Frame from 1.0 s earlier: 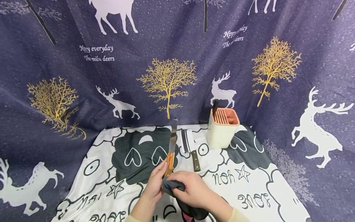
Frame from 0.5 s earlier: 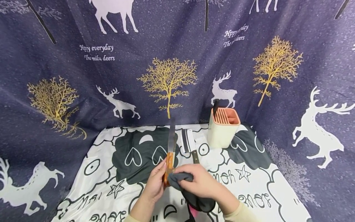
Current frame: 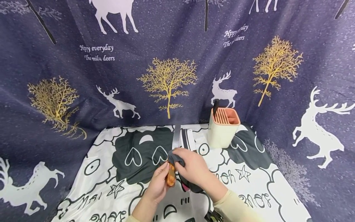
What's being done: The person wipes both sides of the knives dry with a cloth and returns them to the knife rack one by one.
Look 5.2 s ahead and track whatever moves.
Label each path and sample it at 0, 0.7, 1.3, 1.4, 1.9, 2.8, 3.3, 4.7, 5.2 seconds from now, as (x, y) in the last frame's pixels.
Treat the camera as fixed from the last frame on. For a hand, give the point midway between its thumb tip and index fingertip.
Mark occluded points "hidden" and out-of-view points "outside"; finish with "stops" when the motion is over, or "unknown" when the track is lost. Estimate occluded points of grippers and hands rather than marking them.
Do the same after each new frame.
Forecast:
long knife with orange wooden handle: (175, 146) (173, 149) (173, 149) (173, 148) (173, 150) (175, 149) (174, 150) (168, 151) (164, 151)
gray and pink cloth: (184, 176) (181, 184) (182, 197) (181, 199) (192, 187) (179, 181) (179, 183) (180, 207) (202, 198)
left hand: (172, 161) (169, 160) (168, 159) (168, 159) (169, 161) (169, 165) (168, 165) (163, 161) (158, 163)
right hand: (173, 158) (172, 170) (171, 184) (170, 189) (177, 174) (170, 164) (170, 169) (169, 197) (189, 184)

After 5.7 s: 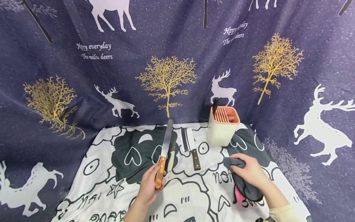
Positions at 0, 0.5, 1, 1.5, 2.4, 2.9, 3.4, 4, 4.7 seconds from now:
long knife with orange wooden handle: (165, 152) (166, 153) (167, 154) (171, 152) (167, 127) (174, 87) (198, 74) (216, 75) (223, 85)
gray and pink cloth: (241, 182) (254, 170) (244, 171) (244, 170) (249, 170) (254, 171) stops
left hand: (159, 165) (162, 168) (163, 173) (167, 171) (158, 138) (159, 97) (183, 66) (209, 56) (225, 62)
right hand: (230, 163) (249, 150) (240, 157) (240, 157) (242, 153) (243, 130) (230, 128) (225, 130) (225, 130)

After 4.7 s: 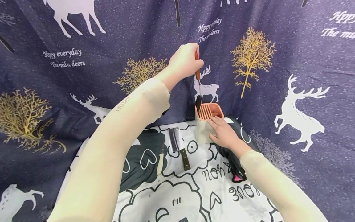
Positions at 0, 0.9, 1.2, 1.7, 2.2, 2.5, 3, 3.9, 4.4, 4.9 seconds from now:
long knife with orange wooden handle: (199, 82) (202, 87) (203, 87) (202, 91) (203, 97) (202, 100) (203, 104) stops
left hand: (198, 60) (206, 63) (205, 63) (206, 69) (208, 82) (205, 87) (206, 94) (205, 97) (195, 97) (158, 121)

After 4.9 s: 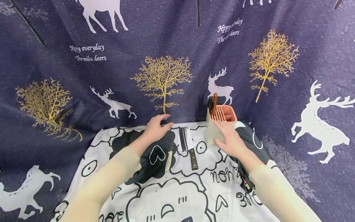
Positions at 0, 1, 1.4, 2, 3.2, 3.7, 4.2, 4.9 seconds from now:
gray and pink cloth: (245, 174) (245, 174) (245, 174) (247, 166) (249, 165) (249, 166) (246, 163) (202, 150)
small white-handled knife: (170, 152) (170, 152) (170, 152) (170, 156) (166, 157) (159, 161) (163, 160) (170, 160)
left hand: (171, 119) (167, 160) (167, 163) (165, 167) (167, 169) (162, 170) (165, 170) (173, 169)
right hand: (214, 131) (211, 164) (214, 171) (239, 160) (250, 158) (254, 158) (253, 160) (207, 144)

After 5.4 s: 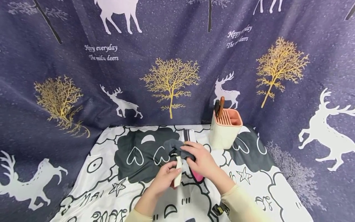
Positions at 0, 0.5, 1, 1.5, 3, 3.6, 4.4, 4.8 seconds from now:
gray and pink cloth: (183, 153) (182, 155) (188, 149) (191, 143) (181, 150) (187, 142) (191, 141) (181, 158)
right hand: (183, 154) (180, 154) (183, 145) (186, 138) (179, 149) (185, 140) (191, 138) (178, 155)

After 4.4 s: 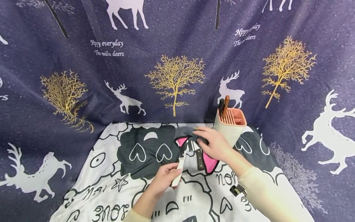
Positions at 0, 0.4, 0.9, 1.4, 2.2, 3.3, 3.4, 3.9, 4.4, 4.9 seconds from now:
gray and pink cloth: (195, 139) (185, 156) (187, 149) (187, 145) (189, 142) (188, 160) (189, 162) (187, 161) (182, 160) (184, 163)
small white-handled knife: (181, 161) (183, 164) (185, 162) (186, 163) (185, 162) (178, 145) (175, 152) (175, 150) (169, 146) (173, 147)
left hand: (182, 169) (184, 170) (185, 171) (187, 173) (184, 168) (175, 161) (174, 159) (174, 156) (170, 153) (174, 153)
right hand: (195, 137) (181, 154) (185, 146) (188, 141) (190, 139) (188, 160) (192, 159) (181, 158) (181, 157) (179, 154)

